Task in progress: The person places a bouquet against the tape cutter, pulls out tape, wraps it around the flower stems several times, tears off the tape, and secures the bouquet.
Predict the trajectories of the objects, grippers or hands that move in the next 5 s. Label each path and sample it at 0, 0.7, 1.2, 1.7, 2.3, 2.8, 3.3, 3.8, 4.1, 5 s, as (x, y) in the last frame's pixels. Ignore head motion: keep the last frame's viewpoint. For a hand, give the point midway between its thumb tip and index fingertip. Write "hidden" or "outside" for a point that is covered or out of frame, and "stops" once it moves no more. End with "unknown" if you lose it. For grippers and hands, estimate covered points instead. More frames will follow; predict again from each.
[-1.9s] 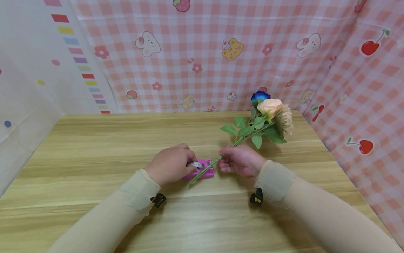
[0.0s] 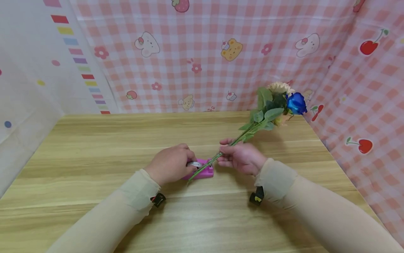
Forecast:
bouquet of blue and peach flowers: (266, 120) (264, 124) (263, 129) (263, 126) (264, 122) (260, 118) (260, 120) (260, 117) (259, 112) (262, 119)
right hand: (218, 145) (220, 149) (214, 157) (213, 155) (210, 151) (213, 155) (213, 155) (213, 152) stops

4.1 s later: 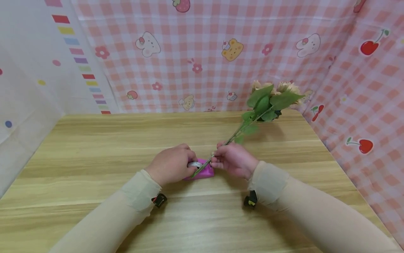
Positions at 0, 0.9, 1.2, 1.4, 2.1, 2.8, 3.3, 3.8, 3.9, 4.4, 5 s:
bouquet of blue and peach flowers: (260, 112) (262, 119) (260, 124) (260, 124) (263, 119) (266, 125) (268, 123) (266, 120) (268, 122) (268, 123) (260, 122)

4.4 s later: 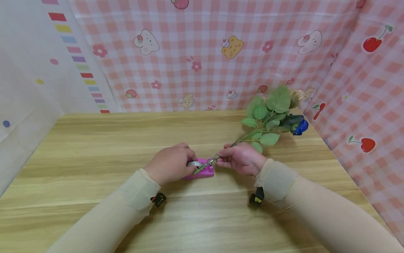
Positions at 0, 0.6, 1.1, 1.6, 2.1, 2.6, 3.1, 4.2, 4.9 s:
bouquet of blue and peach flowers: (268, 122) (261, 120) (265, 119) (263, 118) (262, 111) (260, 125) (255, 127) (266, 119) (266, 121)
right hand: (219, 150) (219, 150) (215, 149) (213, 152) (217, 149) (220, 153) (209, 157) (215, 156) (222, 155)

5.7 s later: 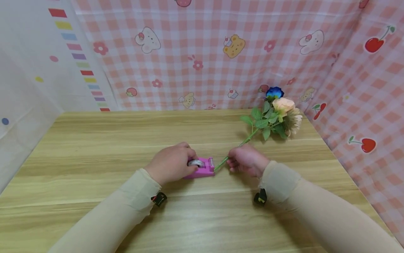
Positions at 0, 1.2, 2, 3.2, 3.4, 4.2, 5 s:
bouquet of blue and peach flowers: (268, 122) (259, 125) (259, 124) (259, 124) (259, 124) (264, 126) (260, 125)
right hand: (225, 156) (214, 163) (215, 163) (215, 165) (216, 165) (218, 159) (217, 163)

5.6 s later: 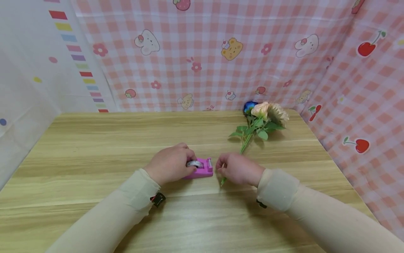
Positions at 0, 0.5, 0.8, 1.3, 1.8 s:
bouquet of blue and peach flowers: (256, 126) (252, 127) (247, 127) (227, 131) (204, 132)
right hand: (216, 170) (215, 176) (219, 181) (231, 196) (236, 191)

